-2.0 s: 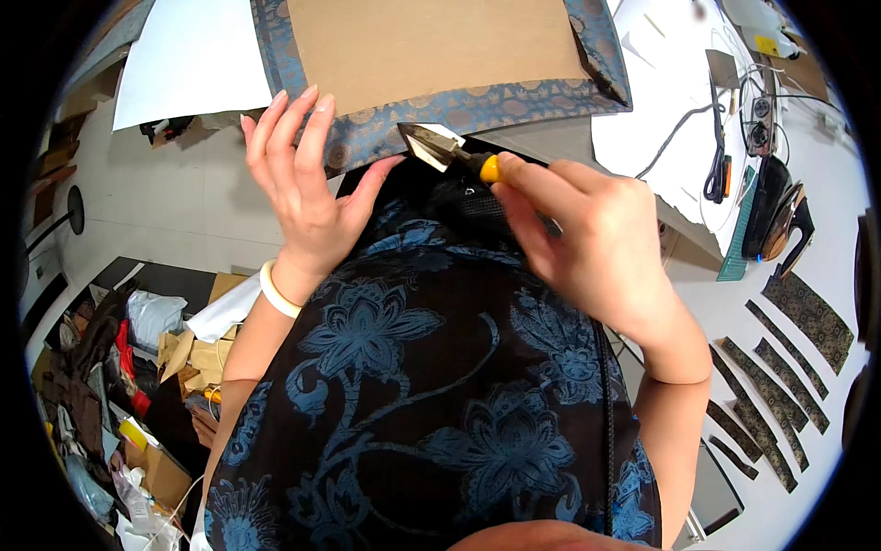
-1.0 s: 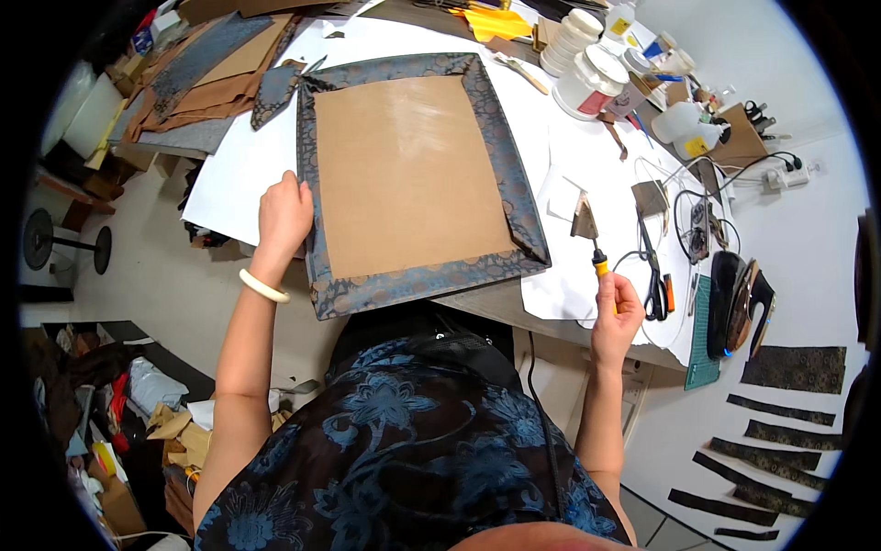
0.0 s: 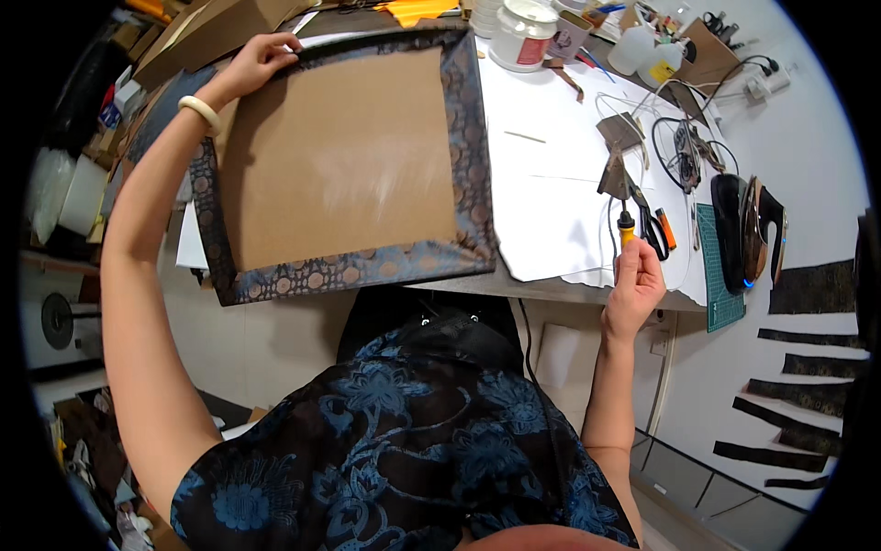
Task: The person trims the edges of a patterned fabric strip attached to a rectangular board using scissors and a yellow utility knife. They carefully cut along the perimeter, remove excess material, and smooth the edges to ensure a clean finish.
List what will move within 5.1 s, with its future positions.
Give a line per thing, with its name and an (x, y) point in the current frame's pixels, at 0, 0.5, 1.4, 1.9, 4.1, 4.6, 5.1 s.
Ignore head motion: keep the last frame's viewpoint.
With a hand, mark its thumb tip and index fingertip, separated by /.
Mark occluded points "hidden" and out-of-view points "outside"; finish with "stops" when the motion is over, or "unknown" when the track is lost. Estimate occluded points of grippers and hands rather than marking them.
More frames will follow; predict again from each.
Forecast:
brown board with patterned fabric border: (344, 157) (357, 193) (353, 200) (349, 205) (356, 132) (416, 140) (412, 144)
yellow-handled mini iron tool: (625, 219) (594, 201) (510, 163) (493, 257) (482, 229) (481, 214) (455, 214)
left hand: (295, 57)/(297, 52) (343, 93)/(345, 89) unknown
right hand: (631, 243)/(623, 239) (604, 216)/(606, 210) (527, 159)/(530, 155) (527, 250)/(518, 246) (500, 232)/(504, 219) (497, 219)/(504, 209) (471, 218)/(477, 212)

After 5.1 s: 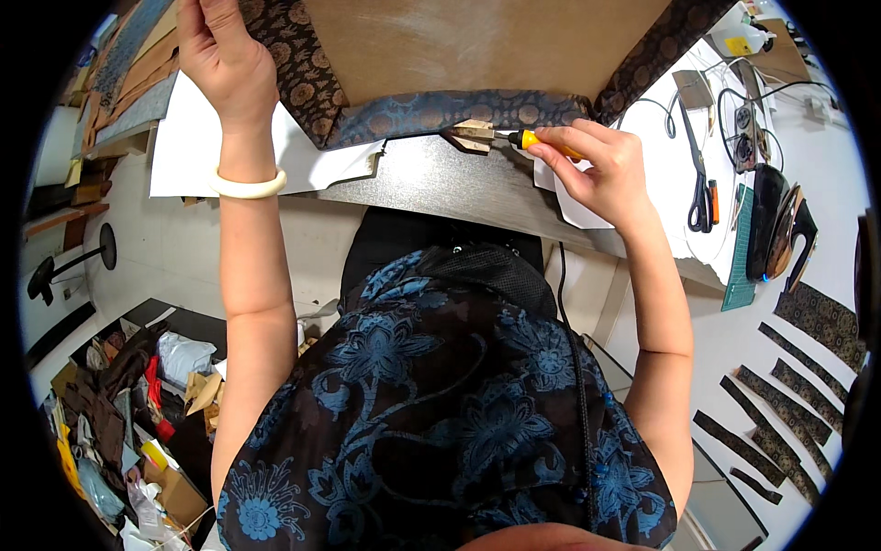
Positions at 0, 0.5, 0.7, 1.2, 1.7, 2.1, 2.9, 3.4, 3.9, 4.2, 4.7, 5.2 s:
yellow-handled mini iron tool: (515, 138) (503, 131) (489, 129) (461, 130) (441, 126) (474, 136) (571, 143) (568, 141) (541, 129) (530, 122) (523, 123) (498, 136)
left hand: (186, 24)/outside (197, 10)/outside (201, 8)/outside (204, 10)/outside outside (213, 0)/outside (194, 21)/outside (190, 17)/(185, 1) (174, 45)/(168, 29) (170, 57)/(169, 36) (168, 62)/(169, 37) (177, 57)/(170, 28)
right hand: (536, 147)/(544, 141) (524, 139)/(534, 134) (509, 137)/(526, 134) (482, 137)/(494, 132) (461, 133)/(476, 128) (496, 142)/(511, 135) (588, 153)/(597, 149) (588, 148)/(598, 145) (559, 135)/(571, 131) (548, 129)/(563, 127) (540, 129)/(557, 126) (521, 140)/(532, 137)

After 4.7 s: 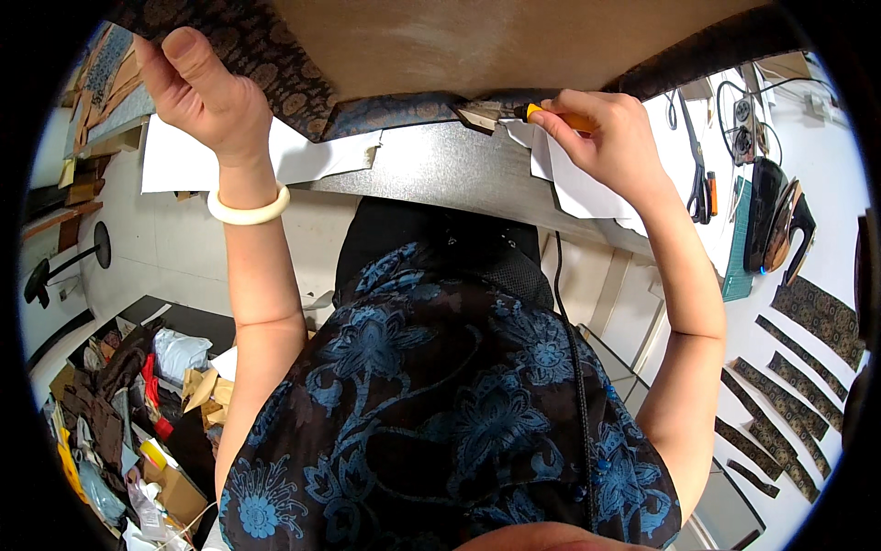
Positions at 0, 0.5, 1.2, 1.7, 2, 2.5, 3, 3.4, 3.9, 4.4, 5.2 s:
yellow-handled mini iron tool: (522, 112) (497, 124) (474, 117) (440, 132) (430, 137) (422, 123) (421, 126) (433, 122) (473, 116) (554, 134) (556, 115)
left hand: (162, 52)/(163, 28) (170, 47)/(164, 19) (174, 60)/(155, 20) (186, 54)/(166, 11) (190, 53)/(166, 13) (195, 40)/(171, 3) (192, 39)/(170, 0) (191, 41)/outside (191, 42)/outside (185, 46)/(173, 6) (175, 39)/(180, 15)
right hand: (539, 118)/(556, 115) (519, 128)/(531, 126) (491, 123)/(507, 123) (460, 136)/(478, 134) (449, 143)/(468, 141) (440, 128)/(461, 129) (436, 128)/(462, 131) (449, 125)/(471, 128) (488, 121)/(507, 120) (576, 142)/(581, 135) (572, 120)/(584, 119)

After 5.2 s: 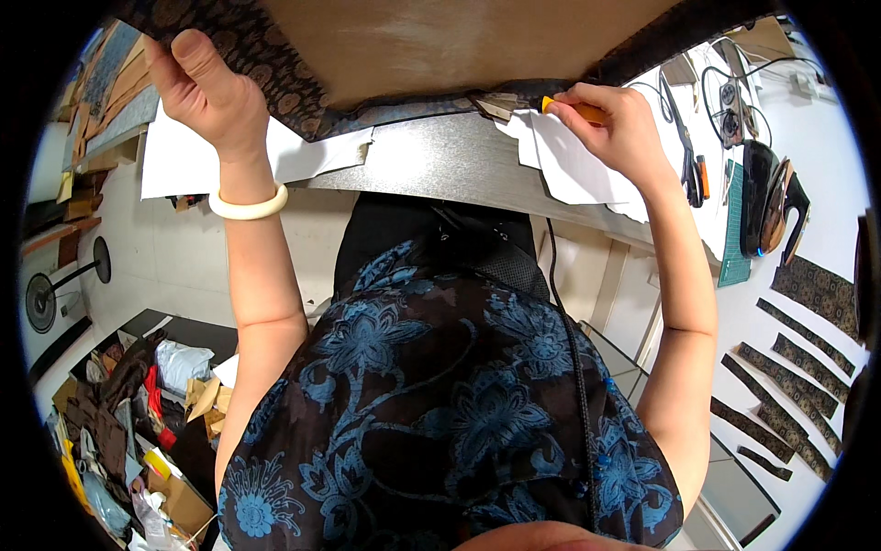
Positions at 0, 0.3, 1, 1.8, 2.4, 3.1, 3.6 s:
brown board with patterned fabric border: (461, 37) (460, 39) (453, 37) (465, 45) (471, 45) (461, 46) (443, 36)
yellow-handled mini iron tool: (538, 103) (553, 105) (572, 102) (517, 109) (417, 118) (570, 112) (558, 109)
left hand: (171, 43)/(175, 22) (180, 37)/(185, 17) (161, 50)/(177, 42) (185, 40)/(180, 2) (158, 50)/outside (176, 51)/(173, 18) (182, 24)/(181, 3)
right hand: (554, 107)/(567, 106) (571, 112)/(579, 109) (591, 109)/(598, 106) (534, 114)/(551, 112) (425, 123)/(451, 122) (581, 119)/(594, 120) (577, 116)/(586, 112)

